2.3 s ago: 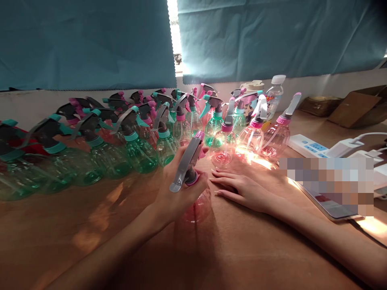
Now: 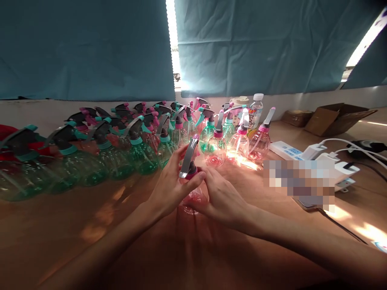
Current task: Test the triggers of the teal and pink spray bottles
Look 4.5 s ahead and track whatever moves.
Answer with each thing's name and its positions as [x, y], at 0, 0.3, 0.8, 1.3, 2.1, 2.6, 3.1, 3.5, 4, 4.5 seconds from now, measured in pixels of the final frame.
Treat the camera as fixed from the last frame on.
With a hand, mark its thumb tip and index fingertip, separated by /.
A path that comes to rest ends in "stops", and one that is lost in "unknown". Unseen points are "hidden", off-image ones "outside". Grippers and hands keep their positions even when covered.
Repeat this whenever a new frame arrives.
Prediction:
pink spray bottle with grey head: [192, 180] [193, 159] [192, 146] [192, 137] stops
pink spray bottle with grey head: [216, 144] [216, 144] [216, 144] [216, 144] [224, 143] [228, 157] [202, 178] [188, 180] [185, 182] [190, 173]
left hand: [204, 173]/[194, 150] [182, 191]/[183, 181] [186, 199]/[192, 191] [198, 187]/[203, 183] [212, 178]/[213, 174] [216, 165]/[204, 156] [207, 162]/[208, 148] [199, 165]/[200, 152] [199, 166]/[200, 153] [198, 167]/[203, 153]
right hand: [185, 200]/[189, 175] [188, 170]/[193, 154] [188, 155]/[195, 143] [207, 150]/[206, 143] [210, 146]/[219, 138] [211, 166]/[217, 151] [196, 213]/[202, 166] [219, 214]/[219, 178] [208, 179]/[204, 169] [205, 187]/[199, 177]

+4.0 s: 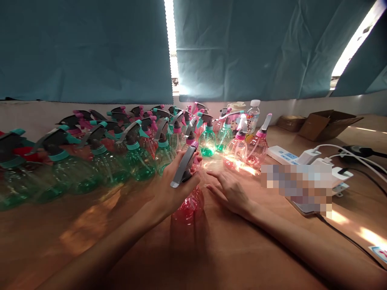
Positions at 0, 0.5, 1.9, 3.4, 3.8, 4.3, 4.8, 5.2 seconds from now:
pink spray bottle with grey head: [187, 192] [191, 184] hidden [188, 176] stops
right hand: [207, 185]/[204, 174] [204, 193]/[198, 182] [212, 205]/[204, 187] stops

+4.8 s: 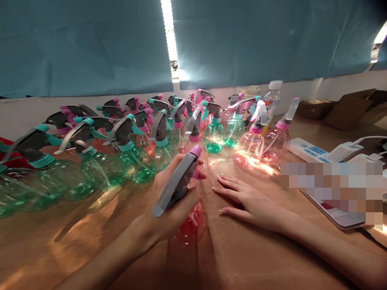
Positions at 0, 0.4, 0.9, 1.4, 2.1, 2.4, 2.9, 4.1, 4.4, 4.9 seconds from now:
pink spray bottle with grey head: [186, 204] [188, 200] [187, 200] [187, 201] [187, 200] [186, 199] [186, 197] stops
left hand: [194, 189]/[205, 169] [197, 187]/[206, 156] [197, 185]/[206, 157] [199, 185]/[209, 164] [196, 186]/[206, 166] [194, 185]/[201, 177] [195, 185]/[202, 163] [199, 183]/[199, 180] [199, 182]/[205, 171] [197, 182]/[206, 161]

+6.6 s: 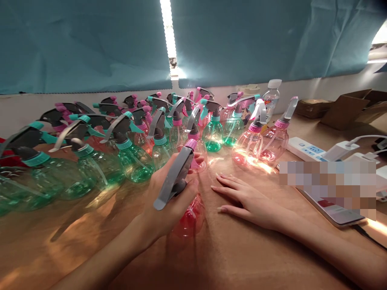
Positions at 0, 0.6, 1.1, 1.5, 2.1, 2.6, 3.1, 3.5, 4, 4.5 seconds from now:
pink spray bottle with grey head: [184, 194] [185, 194] [185, 195] [185, 195] [184, 196] [188, 204] [193, 198] [220, 187] [241, 178] [237, 180]
left hand: [195, 180]/[203, 157] [196, 179]/[202, 152] [196, 180]/[204, 154] [194, 182]/[206, 163] [192, 183]/[198, 175] [200, 188]/[206, 178] [205, 183]/[206, 165] [233, 167]/[229, 150] [263, 158]/[248, 144] [266, 171]/[246, 151]

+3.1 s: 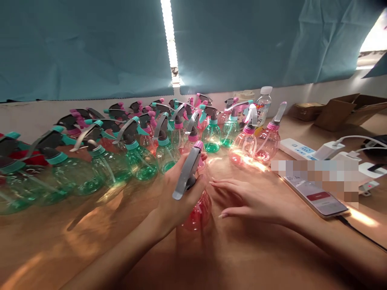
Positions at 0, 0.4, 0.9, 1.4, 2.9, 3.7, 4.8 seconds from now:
pink spray bottle with grey head: [193, 191] [216, 182] [235, 174] [232, 176] [220, 143] stops
pink spray bottle with grey head: [246, 139] [246, 139] [246, 139] [246, 139] [246, 139] [244, 137] [192, 187]
left hand: [203, 177]/[204, 161] [226, 163]/[224, 149] [252, 155]/[241, 143] [255, 166]/[239, 150] [225, 179]/[222, 169] [249, 181]/[246, 174] [199, 172]/[206, 158]
right hand: [221, 216]/[211, 185] [223, 219]/[216, 175] [230, 192]/[231, 165] [232, 200]/[226, 169] [241, 151]/[238, 141] [240, 138]/[249, 137] [217, 190]/[211, 179]

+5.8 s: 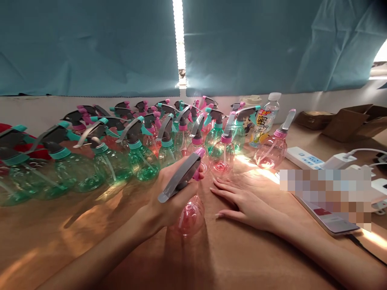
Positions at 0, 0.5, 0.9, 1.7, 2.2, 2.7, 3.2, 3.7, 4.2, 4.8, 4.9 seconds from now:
left hand: [193, 183]/[197, 181] [196, 182]/[203, 175] [196, 183]/[203, 171] [198, 184]/[191, 180] [196, 184]/[195, 180] [193, 183]/[196, 182] [195, 183]/[203, 173] [195, 180]/[200, 167] [195, 177]/[200, 157] [198, 176]/[194, 152] [199, 177]/[196, 153]

